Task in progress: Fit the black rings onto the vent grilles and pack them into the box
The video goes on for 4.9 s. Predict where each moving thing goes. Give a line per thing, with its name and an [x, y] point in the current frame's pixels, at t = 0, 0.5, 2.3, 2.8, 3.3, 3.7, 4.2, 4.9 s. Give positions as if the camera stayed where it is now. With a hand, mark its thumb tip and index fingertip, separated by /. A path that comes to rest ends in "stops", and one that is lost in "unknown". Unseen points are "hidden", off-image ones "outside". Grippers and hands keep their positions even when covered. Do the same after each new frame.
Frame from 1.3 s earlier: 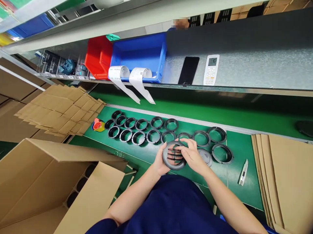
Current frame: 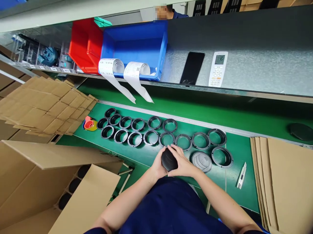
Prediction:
round black vent grille: [169, 161] [168, 155] [181, 143] [182, 144] stops
round black vent grille: [301, 132] [301, 132] [301, 132] [287, 124] [227, 115] [173, 148] [161, 156] [158, 154]
left hand: [166, 148]/[173, 152] [160, 142]/[171, 145] [157, 152]/[156, 150] unknown
right hand: [169, 172]/[169, 146] [175, 153]/[169, 150] [185, 136]/[190, 127] [301, 126]/[295, 127] [237, 119]/[240, 124] [185, 150]/[184, 149] [168, 153]/[162, 151] [167, 147]/[159, 147]

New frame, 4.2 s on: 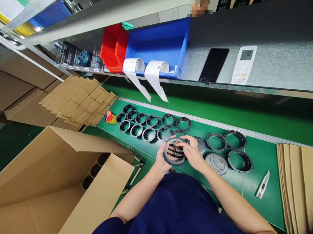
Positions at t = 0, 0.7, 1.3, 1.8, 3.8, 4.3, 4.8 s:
round black vent grille: [200, 146] [200, 146] [200, 146] [200, 146] [104, 170] [118, 163] [125, 161]
round black vent grille: [176, 151] [170, 148] [168, 149] [172, 133] [51, 193] [99, 179] [109, 173]
black plastic ring: [196, 144] [196, 144] [196, 144] [196, 144] [99, 176] [117, 164] hidden
black plastic ring: [179, 136] [179, 136] [179, 136] [179, 136] [63, 191] [113, 177] hidden
left hand: [167, 142]/[174, 137] [160, 137]/[171, 136] [163, 141]/[170, 144] [166, 139]/[168, 142] [75, 188]/[59, 186] [110, 184]/[110, 171] [122, 173]/[118, 166]
right hand: [184, 148]/[177, 147] [183, 143]/[174, 142] [167, 158]/[169, 140] [169, 139]/[173, 129] [97, 182]/[96, 165] [117, 171]/[114, 163] [125, 166]/[120, 162]

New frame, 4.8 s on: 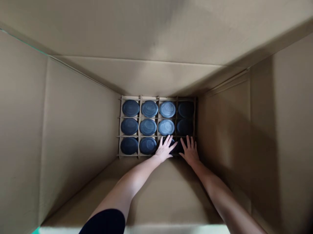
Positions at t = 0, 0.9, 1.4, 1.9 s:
left hand: [172, 156]/[177, 142] [169, 158]/[171, 142] [165, 122]/[161, 112] [165, 123]/[161, 112]
right hand: [182, 154]/[181, 140] [176, 172]/[174, 159] [189, 204]/[186, 190] [191, 200]/[186, 192]

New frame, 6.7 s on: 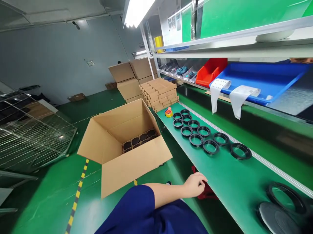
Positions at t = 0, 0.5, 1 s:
left hand: [204, 186]/[210, 183] [199, 181]/[198, 178] outside/[254, 216]

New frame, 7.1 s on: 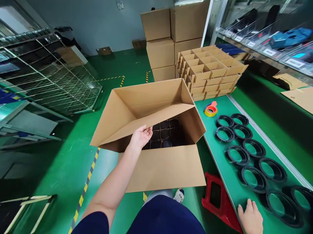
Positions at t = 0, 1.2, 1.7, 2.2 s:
right hand: [240, 205]/[250, 199] [235, 199]/[246, 192] [236, 198]/[244, 190] [237, 195]/[243, 191]

